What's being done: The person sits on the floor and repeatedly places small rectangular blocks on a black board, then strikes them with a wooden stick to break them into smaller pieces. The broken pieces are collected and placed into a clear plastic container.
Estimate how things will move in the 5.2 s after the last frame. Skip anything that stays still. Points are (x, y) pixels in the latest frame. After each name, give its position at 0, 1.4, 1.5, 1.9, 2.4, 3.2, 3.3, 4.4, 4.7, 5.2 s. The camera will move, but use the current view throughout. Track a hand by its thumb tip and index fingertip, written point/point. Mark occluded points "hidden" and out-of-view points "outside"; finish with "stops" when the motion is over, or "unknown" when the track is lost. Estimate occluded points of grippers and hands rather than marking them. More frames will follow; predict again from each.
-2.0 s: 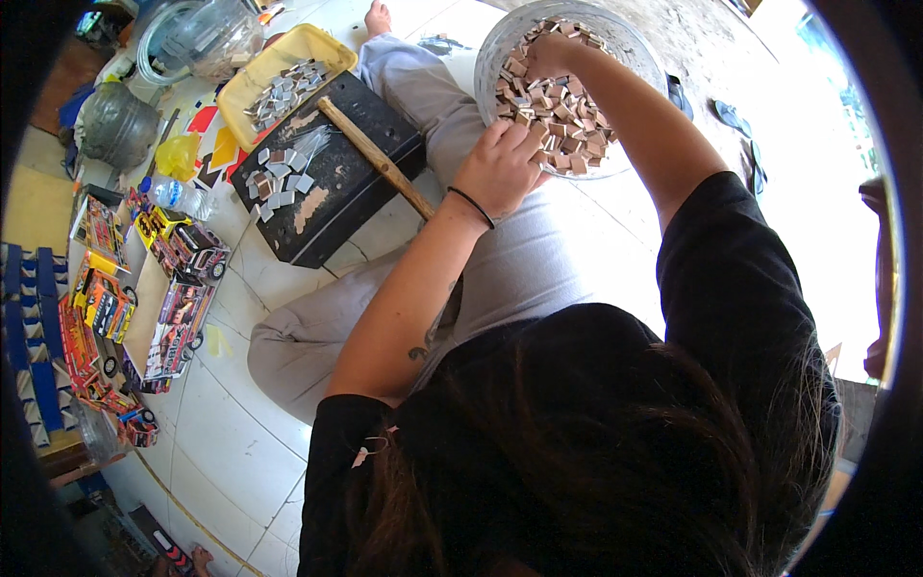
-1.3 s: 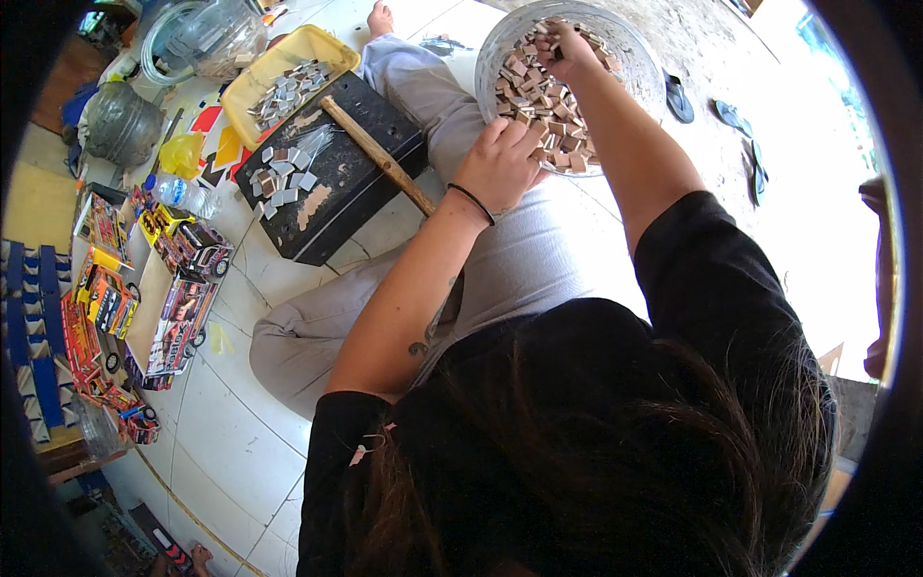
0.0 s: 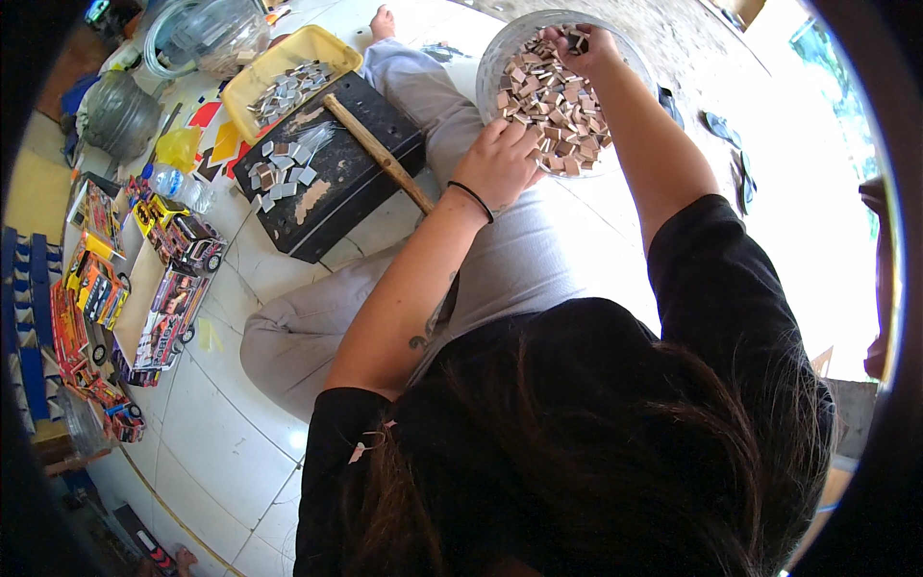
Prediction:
large clear plastic container: (565, 92) (566, 96) (565, 97) (559, 92) (572, 58) (560, 43) stops
handful of small square blocks: (575, 42) (514, 67) (513, 69) (541, 77) (643, 56) (445, 127) (420, 139) (340, 129) hidden hidden
small square block: hidden hidden hidden hidden hidden hidden hidden hidden (274, 200) (274, 227)
left hand: (537, 174)/(525, 161) (536, 182)/(529, 161) (536, 183)/(530, 160) (535, 176)/(529, 157) (573, 109)/(565, 87) (450, 192)/(434, 141) (420, 215)/(398, 169) (282, 210)/(267, 196) (279, 210)/(267, 211) (279, 230)/(271, 235)
right hand: (582, 18)/(565, 22) (496, 71)/(509, 69) (496, 74)/(510, 67) (531, 44)/(526, 52) (650, 28)/(639, 33) (437, 89)/(432, 106) (401, 108)/(398, 125) (342, 135)/(332, 126) (340, 125)/(336, 122) (339, 123)/(337, 121)

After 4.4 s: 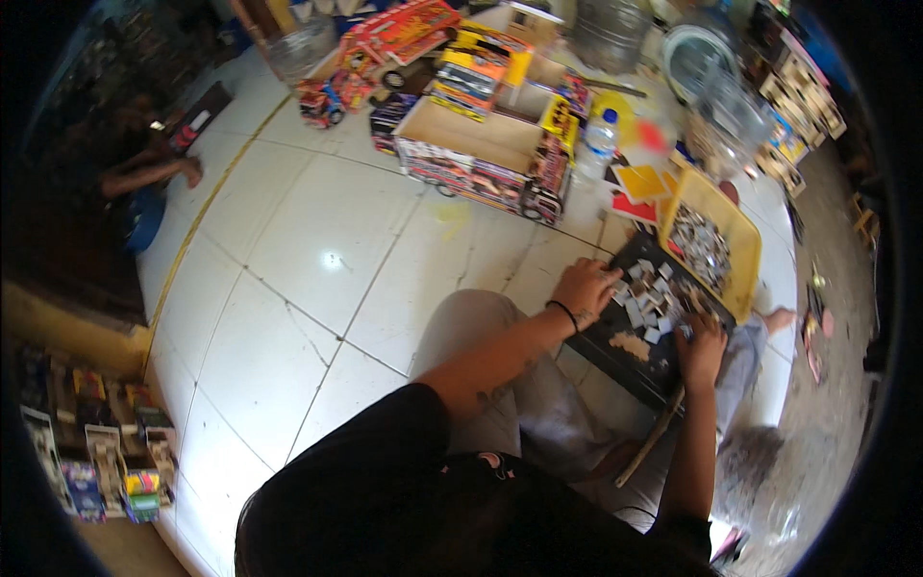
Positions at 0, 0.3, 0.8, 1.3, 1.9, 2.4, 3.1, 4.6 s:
wooden-handled hammer: (669, 411) (669, 411) (669, 411) (669, 411) (669, 411) (669, 411) (669, 411) (699, 402)
small square block: hidden (615, 283) (596, 300) (625, 326) stops
left hand: (607, 293)/(617, 271) (608, 290)/(604, 278) (594, 306)/(588, 297) (618, 332)/(624, 317) (620, 333)/(624, 325) (620, 333)/(626, 324) (621, 334)/(623, 324) (626, 327)/(626, 323)
right hand: (681, 333)/(688, 320) (689, 328)/(692, 322) (691, 326)/(693, 323) (701, 346)/(701, 344) (649, 331)/(648, 323) (646, 325)/(650, 320) (641, 330)/(644, 323) (673, 443)/(690, 416)

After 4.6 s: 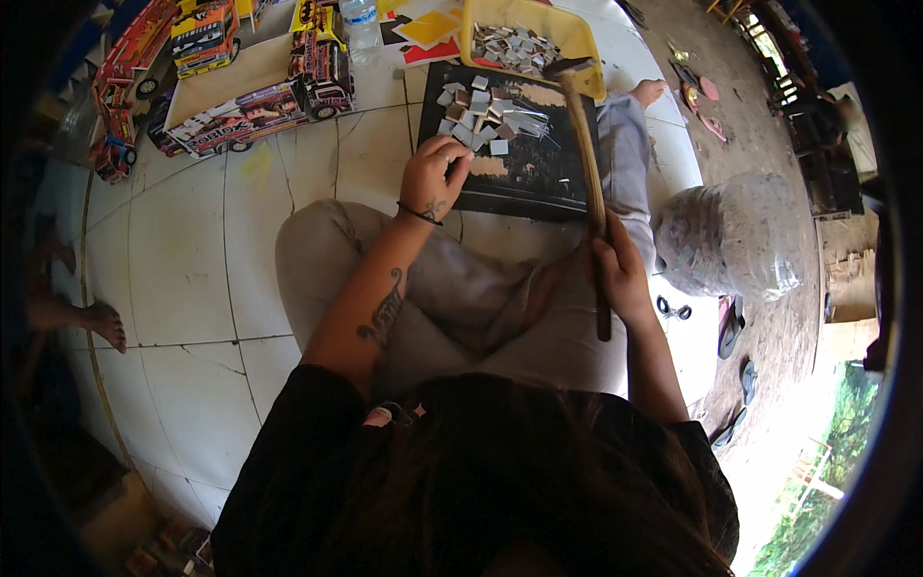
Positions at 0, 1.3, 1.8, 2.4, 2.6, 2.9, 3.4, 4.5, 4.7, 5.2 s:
wooden-handled hammer: (593, 188) (597, 177) (576, 158) (576, 158) (576, 158) (576, 158) (576, 158) (572, 197) (563, 208) (552, 216)
small square block: (469, 154) (466, 151) (491, 165) (493, 165) (497, 168) (497, 176) (480, 156) (477, 145) stops
left hand: (467, 156)/(465, 153) (466, 155)/(463, 153) (483, 183)/(481, 176) (481, 175)/(481, 168) (484, 178)/(487, 175) (488, 186)/(492, 188) (485, 163)/(480, 152) (474, 152)/(470, 149) stops
right hand: (593, 243)/(595, 208) (601, 228)/(610, 191) (506, 178)/(515, 160) (509, 156)/(504, 161) (512, 154)/(505, 164) (515, 158)/(507, 169) (506, 137)/(510, 135) (597, 280)/(600, 242) (593, 307)/(599, 258) (590, 309)/(595, 258)

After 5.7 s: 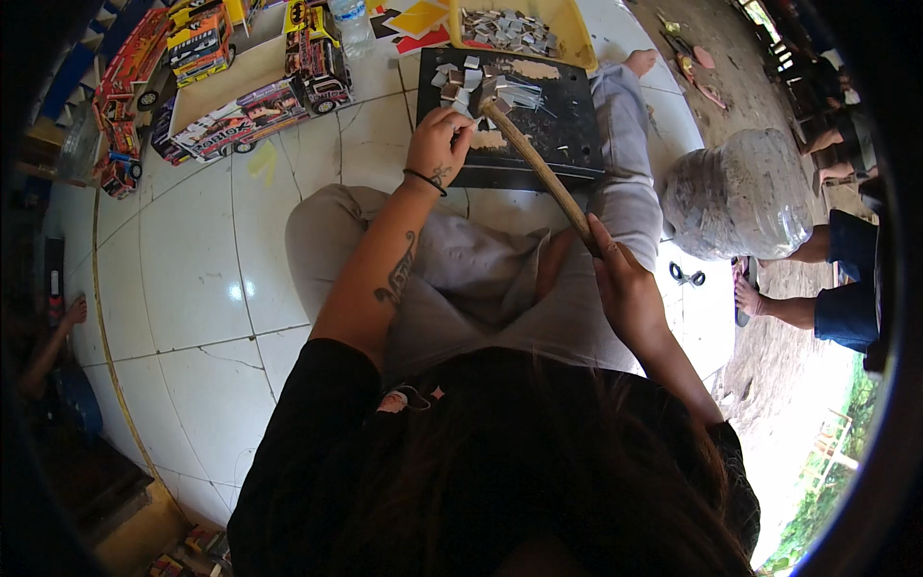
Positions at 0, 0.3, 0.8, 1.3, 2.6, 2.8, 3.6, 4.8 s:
wooden-handled hammer: (548, 176) (549, 174) (575, 166) (543, 191) (545, 191) (564, 182) (555, 174) (557, 169)
small square block: (476, 123) (477, 120) (467, 130) (464, 138) (465, 140) (463, 141) (471, 121) (472, 122)
left hand: (469, 128)/(467, 127) (469, 129)/(467, 127) (463, 128)/(458, 126) (458, 148)/(459, 135) (456, 151)/(451, 142) (447, 149)/(449, 141) (472, 129)/(464, 128) (472, 131)/(465, 131)
right hand: (602, 266)/(598, 214) (599, 263)/(599, 210) (604, 256)/(608, 210) (577, 273)/(578, 227) (580, 266)/(580, 224) (591, 261)/(594, 218) (593, 263)/(595, 215) (600, 262)/(600, 211)

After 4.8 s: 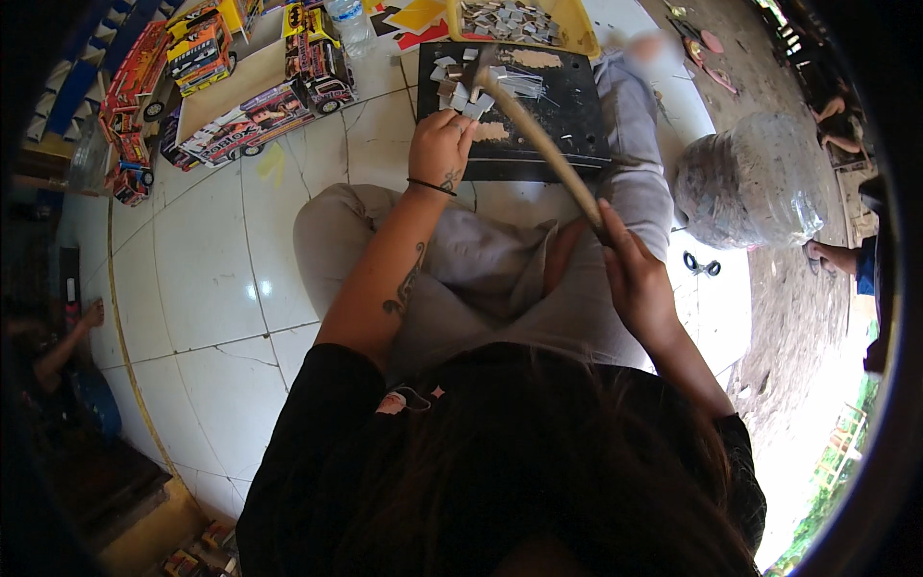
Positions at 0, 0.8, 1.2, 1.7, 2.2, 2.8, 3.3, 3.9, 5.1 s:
wooden-handled hammer: (557, 159) (604, 126) (597, 118) stops
small square block: (473, 115) (469, 129) (512, 126) hidden hidden hidden hidden hidden hidden
small square block: hidden hidden hidden (452, 88) (472, 118) (481, 128) (484, 126) stops
left hand: (474, 124)/(467, 124) (473, 134)/(467, 124) (490, 128)/(488, 119) (450, 94)/(443, 83) (475, 123)/(472, 110) (482, 133)/(480, 123) (485, 132)/(481, 120) (484, 133)/(483, 122) (489, 135)/(485, 127)
right hand: (606, 253)/(604, 200) (612, 173)/(620, 136) (518, 132)/(515, 127) (522, 90)/(524, 81) (532, 86)/(533, 83) (546, 90)/(549, 90) (505, 110)/(504, 108) (511, 107)/(513, 107) (495, 112)/(501, 107)

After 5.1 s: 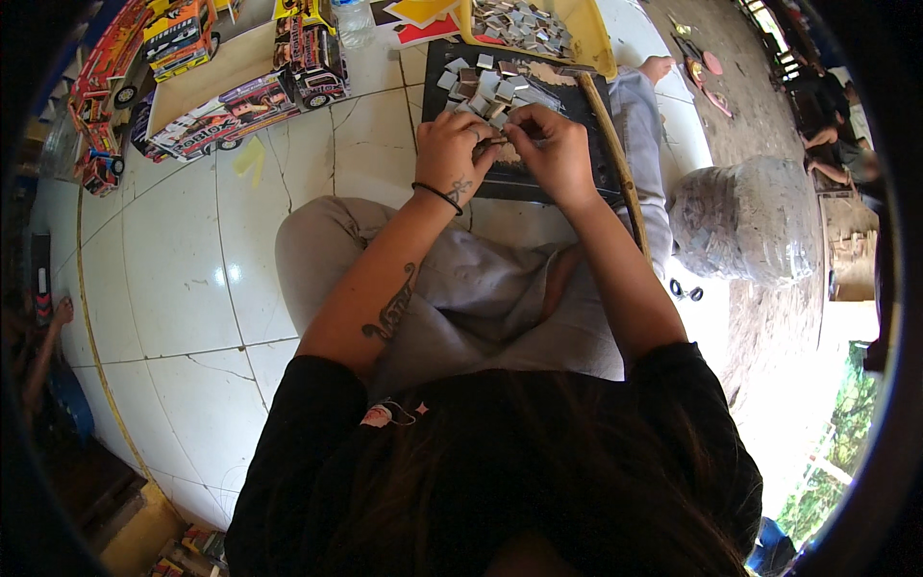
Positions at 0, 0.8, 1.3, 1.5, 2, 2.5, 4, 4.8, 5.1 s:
wooden-handled hammer: (617, 159) (617, 159) (619, 153) (611, 169) (602, 201) (603, 188) (607, 172) (636, 193) (636, 193)
small square block: (496, 140) (493, 131) (493, 112) (493, 113) (495, 112) (494, 109) (506, 164) (539, 218) (551, 225)
left hand: (496, 152)/(493, 143) (501, 142)/(497, 135) (502, 135)/(496, 136) (501, 136)/(496, 137) (497, 135)/(492, 136) (498, 133)/(491, 134) (498, 144)/(502, 152) (536, 222)/(540, 226) (541, 231)/(542, 238)
right hand: (509, 131)/(515, 125) (505, 131)/(510, 119) (624, 201)/(637, 170) (627, 245)/(631, 213) (638, 290)/(648, 245) (636, 280)/(644, 238) (608, 225)/(624, 191) (567, 203)/(556, 205) (582, 210)/(565, 219)

